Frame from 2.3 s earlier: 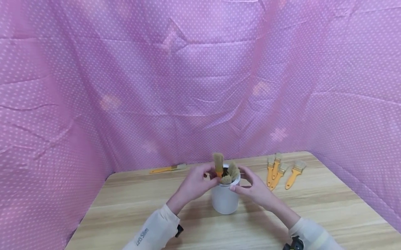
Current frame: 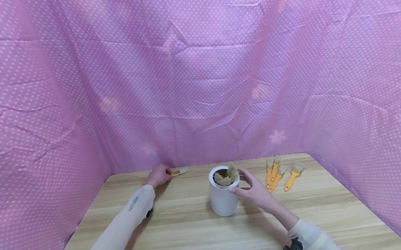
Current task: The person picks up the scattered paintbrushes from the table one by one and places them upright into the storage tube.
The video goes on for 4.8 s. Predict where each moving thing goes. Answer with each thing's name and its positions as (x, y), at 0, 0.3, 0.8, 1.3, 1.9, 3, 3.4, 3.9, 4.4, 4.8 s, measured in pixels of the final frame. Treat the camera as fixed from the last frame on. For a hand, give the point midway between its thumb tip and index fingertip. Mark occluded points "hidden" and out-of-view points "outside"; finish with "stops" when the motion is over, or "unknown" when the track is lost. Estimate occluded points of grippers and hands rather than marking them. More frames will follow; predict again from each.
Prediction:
narrow orange-handled paintbrush: (172, 174) (173, 173) (177, 167) (180, 168) (191, 162) (208, 158) (213, 152) (215, 162) (216, 174) (217, 176)
left hand: (169, 175) (170, 174) (173, 169) (178, 168) (189, 164) (206, 157) (210, 152) (212, 162) (213, 170) (214, 174)

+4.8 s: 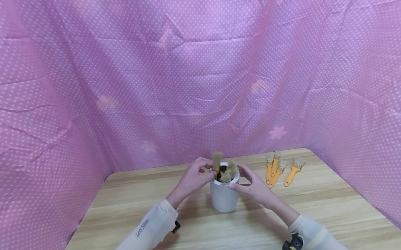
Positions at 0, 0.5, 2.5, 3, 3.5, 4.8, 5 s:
white cylindrical storage tube: (224, 193) (224, 193) (201, 181) stops
narrow orange-handled paintbrush: (216, 173) (190, 161) stops
wide orange-handled paintbrush: (294, 171) (294, 171) (288, 171) (292, 173) (292, 174) (265, 157) (254, 154)
left hand: (213, 171) (212, 172) (191, 165) stops

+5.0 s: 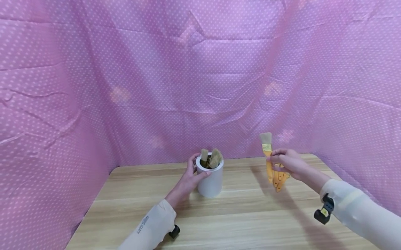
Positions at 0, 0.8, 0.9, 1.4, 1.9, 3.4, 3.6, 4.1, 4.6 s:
wide orange-handled paintbrush: (268, 155) (231, 141) (229, 142) (218, 150) (214, 161) (212, 161) hidden hidden hidden
right hand: (265, 158) (228, 147) (224, 146) (215, 153) (212, 161) (209, 165) (214, 164) (256, 161) (282, 174)

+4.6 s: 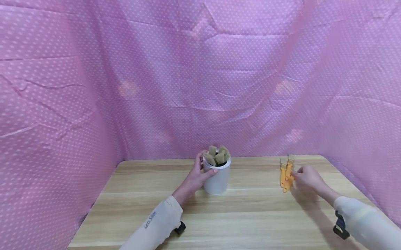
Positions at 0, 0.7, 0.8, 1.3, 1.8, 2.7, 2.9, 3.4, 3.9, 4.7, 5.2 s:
narrow orange-handled paintbrush: (291, 179) (294, 181) (295, 181) (300, 181) (301, 182) (289, 169) (281, 166) (252, 156) (235, 145) (228, 142) (223, 157)
right hand: (290, 176) (293, 180) (294, 180) (297, 182) (297, 182) (284, 170) (276, 166) (249, 157) (231, 148) (224, 146) (221, 157)

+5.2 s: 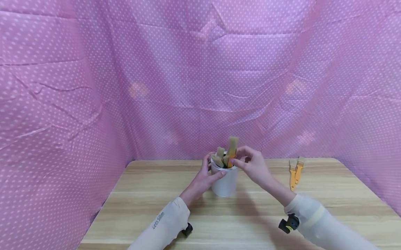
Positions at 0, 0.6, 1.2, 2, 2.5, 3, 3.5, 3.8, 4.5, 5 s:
narrow orange-handled paintbrush: (299, 169) (299, 169) (299, 169) (299, 169) (299, 172) (306, 173) (309, 177) (308, 177) (310, 172) (292, 158)
right hand: (229, 158) (231, 161) (269, 156) (297, 162) (297, 171) (304, 174) (306, 177) (304, 178) (308, 176) (289, 158)

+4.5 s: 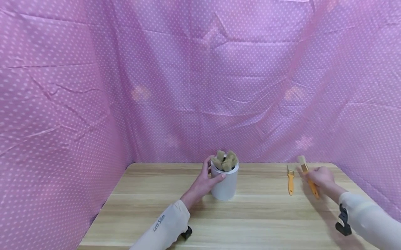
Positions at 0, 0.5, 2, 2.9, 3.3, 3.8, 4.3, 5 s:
narrow orange-handled paintbrush: (308, 176) (290, 161) (238, 150) (232, 160) (229, 165) (227, 164) (226, 165) (225, 169)
right hand: (306, 180) (287, 162) (234, 153) (231, 162) (228, 166) (223, 162) (222, 163) (225, 170)

